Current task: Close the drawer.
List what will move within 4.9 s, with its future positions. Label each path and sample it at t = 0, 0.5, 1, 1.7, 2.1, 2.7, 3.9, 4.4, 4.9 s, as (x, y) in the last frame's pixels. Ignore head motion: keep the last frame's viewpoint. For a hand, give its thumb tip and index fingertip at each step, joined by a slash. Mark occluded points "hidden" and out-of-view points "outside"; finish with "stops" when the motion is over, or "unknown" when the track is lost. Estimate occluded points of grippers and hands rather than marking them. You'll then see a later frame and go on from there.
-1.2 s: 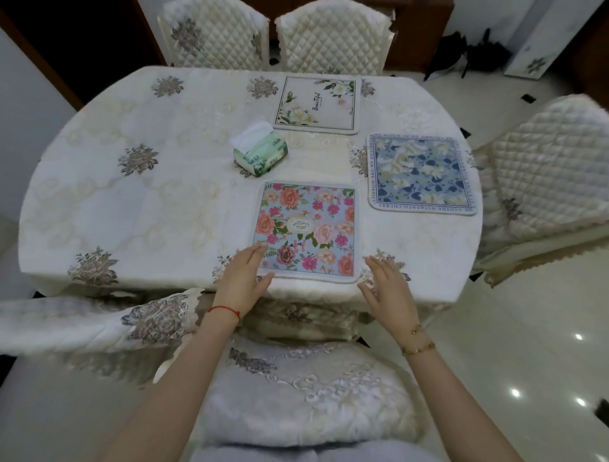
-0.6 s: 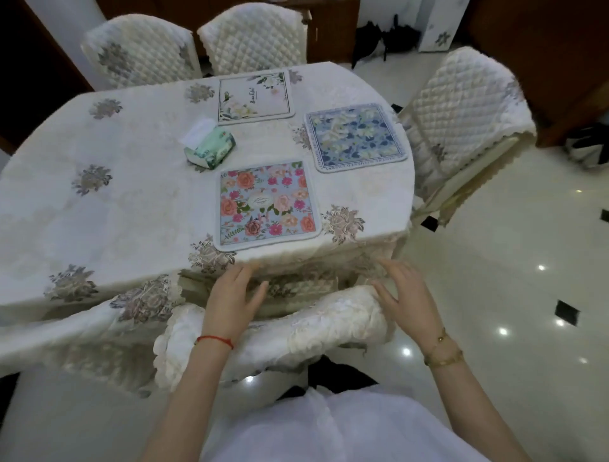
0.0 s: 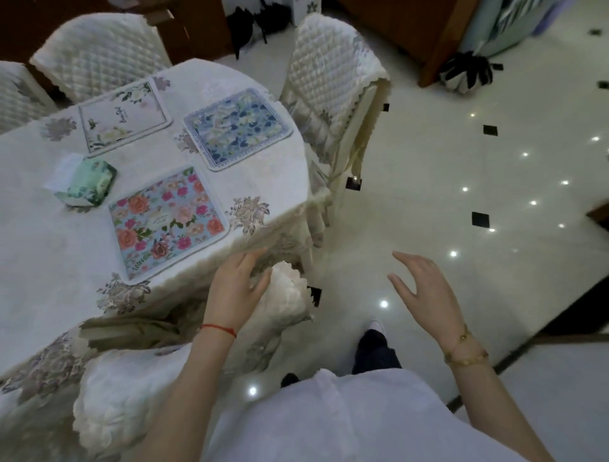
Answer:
left hand: (269, 270)/(263, 252) (409, 188)/(403, 174) (438, 117)/(433, 107) (410, 16)/(402, 15) outside outside outside outside outside
right hand: (391, 278)/(395, 256) (523, 217)/(527, 198) (521, 138)/(524, 127) (474, 20)/(474, 14) outside outside outside outside outside

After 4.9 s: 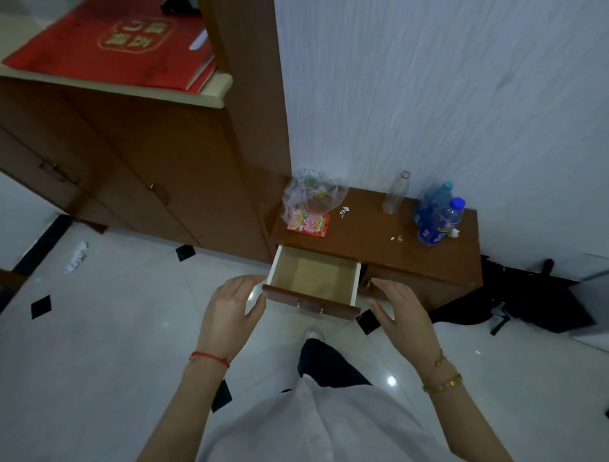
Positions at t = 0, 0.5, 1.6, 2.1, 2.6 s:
brown wooden drawer with metal handle: (314, 282) (314, 282) (311, 281) (314, 268) (314, 267)
left hand: (263, 294)/(264, 280) (276, 260)/(278, 250) (291, 289)/(291, 284) (292, 264)/(292, 259) (294, 263)/(293, 253)
right hand: (372, 303)/(374, 282) (356, 272)/(361, 261) (331, 298)/(333, 292) (334, 275)/(338, 268) (330, 276)/(340, 264)

